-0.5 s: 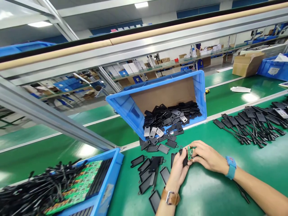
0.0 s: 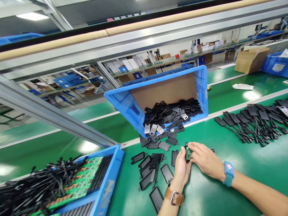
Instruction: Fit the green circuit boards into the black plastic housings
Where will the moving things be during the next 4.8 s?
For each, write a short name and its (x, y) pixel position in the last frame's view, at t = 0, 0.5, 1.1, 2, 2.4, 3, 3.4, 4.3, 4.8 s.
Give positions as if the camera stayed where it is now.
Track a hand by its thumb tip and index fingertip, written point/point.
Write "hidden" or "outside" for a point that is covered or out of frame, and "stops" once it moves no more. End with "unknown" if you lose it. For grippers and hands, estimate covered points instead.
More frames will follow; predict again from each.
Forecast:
green circuit board with black cables: (188, 154) (188, 153) (185, 149) (181, 152) (181, 152) (182, 152) (184, 152) (191, 139) (195, 132)
black plastic housing shell: (186, 154) (186, 153) (184, 150) (181, 153) (180, 153) (181, 153) (184, 153) (191, 140) (195, 133)
left hand: (186, 146)/(189, 148) (186, 147)/(189, 147) (190, 148)/(188, 144) (183, 148)/(182, 146) (181, 149)/(181, 147) (183, 151)/(183, 148) (185, 150)/(186, 147) (183, 151)/(180, 142) (184, 145)/(181, 140)
right hand: (192, 159)/(191, 159) (193, 159)/(191, 159) (191, 160)/(189, 159) (189, 160)/(192, 165) (191, 160)/(192, 165) (190, 158)/(193, 163) (190, 158)/(184, 150) (195, 145)/(195, 148) (199, 138)/(198, 141)

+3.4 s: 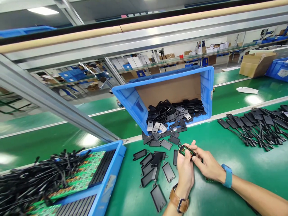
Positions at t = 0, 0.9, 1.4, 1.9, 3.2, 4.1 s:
green circuit board with black cables: (187, 151) (194, 139) (198, 133) (201, 129) hidden hidden
black plastic housing shell: (187, 152) (194, 140) (198, 133) (201, 129) (192, 146) (192, 145)
flat black plastic cover: hidden hidden hidden (184, 127) (192, 144) (192, 144)
left hand: (188, 150)/(189, 146) (185, 151)/(183, 141) (186, 145)/(184, 139) (184, 121)/(182, 124) (186, 141)/(185, 140) (186, 141)/(185, 140)
right hand: (193, 158)/(186, 149) (198, 145)/(197, 148) (203, 138)/(201, 141) (205, 134)/(203, 138) (197, 146)/(196, 149) (197, 146)/(198, 149)

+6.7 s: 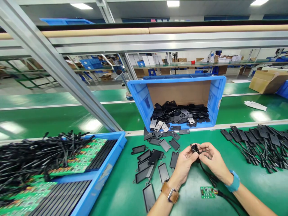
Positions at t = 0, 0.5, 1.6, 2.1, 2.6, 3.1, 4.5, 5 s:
black plastic housing shell: (194, 149) (194, 150) (191, 150) (193, 153) (197, 152) (212, 134) hidden hidden
flat black plastic cover: (196, 148) (200, 148) (192, 148) (194, 152) (197, 150) (212, 133) (248, 133) (249, 132)
left hand: (199, 154)/(199, 144) (198, 152)/(198, 144) (196, 151)/(195, 144) (193, 150)/(195, 145) (196, 151)/(195, 144) (185, 143)/(185, 140) (199, 163)/(202, 157) (189, 154)/(192, 150)
right hand: (198, 155)/(200, 149) (203, 150)/(200, 147) (197, 159)/(191, 151) (194, 158)/(194, 162) (198, 155)/(198, 156) (214, 138)/(213, 141) (247, 136)/(254, 135) (252, 136)/(254, 132)

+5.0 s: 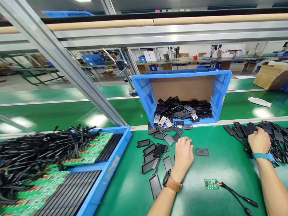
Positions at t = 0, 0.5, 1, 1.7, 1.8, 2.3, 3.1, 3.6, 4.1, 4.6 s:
green circuit board with black cables: (212, 184) (212, 184) (209, 181) (211, 148) (211, 147) (209, 146) (206, 145) (207, 144) (207, 144) (203, 149)
black plastic housing shell: (177, 138) (182, 140) (184, 139) (209, 151) (209, 150) (203, 145) (201, 145) (202, 145) (202, 145) (192, 153)
left hand: (192, 148)/(195, 144) (176, 143)/(182, 135) (178, 143)/(182, 139) (211, 160)/(207, 149) (210, 157)/(207, 149) (204, 148)/(200, 152) (203, 148)/(198, 152) (205, 150)/(202, 145) (205, 150)/(203, 146) (202, 153)/(207, 146)
right hand: (254, 132)/(256, 128) (233, 133)/(235, 132) (213, 187)/(211, 179) (206, 146)/(203, 145) (207, 144)/(204, 145) (205, 143)/(202, 144) (205, 145)/(201, 145) (205, 144)/(200, 143) (205, 144)/(202, 145) (211, 149)/(210, 147)

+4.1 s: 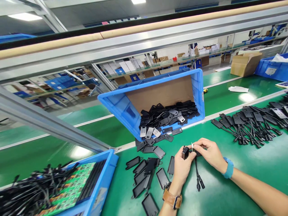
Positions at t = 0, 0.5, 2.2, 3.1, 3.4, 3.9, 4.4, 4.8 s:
green circuit board with black cables: (193, 148) (199, 148) (185, 146) (186, 148) (187, 148) (186, 151) stops
black plastic housing shell: (185, 152) (190, 154) (179, 151) (179, 150) (181, 153) (183, 152) (185, 153) (185, 154)
left hand: (196, 152)/(194, 148) (193, 156)/(196, 148) (185, 148)/(188, 147) (185, 147)/(188, 148) (179, 145)/(189, 146) (181, 146)/(187, 148) stops
right hand: (194, 146)/(192, 147) (201, 150)/(200, 147) (198, 122)/(201, 123) (192, 153)/(190, 153) (192, 154)/(191, 155) (190, 157)/(187, 155) stops

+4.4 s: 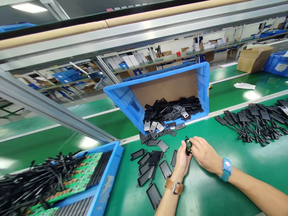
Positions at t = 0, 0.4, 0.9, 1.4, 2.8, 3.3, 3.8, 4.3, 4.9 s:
green circuit board with black cables: (189, 146) (189, 147) (189, 146) (187, 144) (183, 145) (185, 145) (178, 145) (183, 146) (187, 143)
black plastic housing shell: (188, 147) (188, 148) (188, 148) (186, 144) (182, 146) (184, 146) (178, 146) (183, 147) (187, 144)
left hand: (185, 140)/(190, 143) (185, 141)/(191, 144) (185, 141)/(191, 144) (193, 143)/(193, 142) (185, 143)/(186, 140) (186, 143)/(187, 140) (179, 140)/(181, 139) (185, 141)/(186, 139) (190, 142)/(191, 138)
right hand: (193, 151)/(191, 150) (194, 152)/(190, 150) (193, 152)/(190, 151) (193, 153)/(188, 150) (189, 152)/(195, 162) (189, 152)/(191, 156) (196, 138)/(194, 141) (190, 147)/(190, 148) (190, 146)/(195, 152)

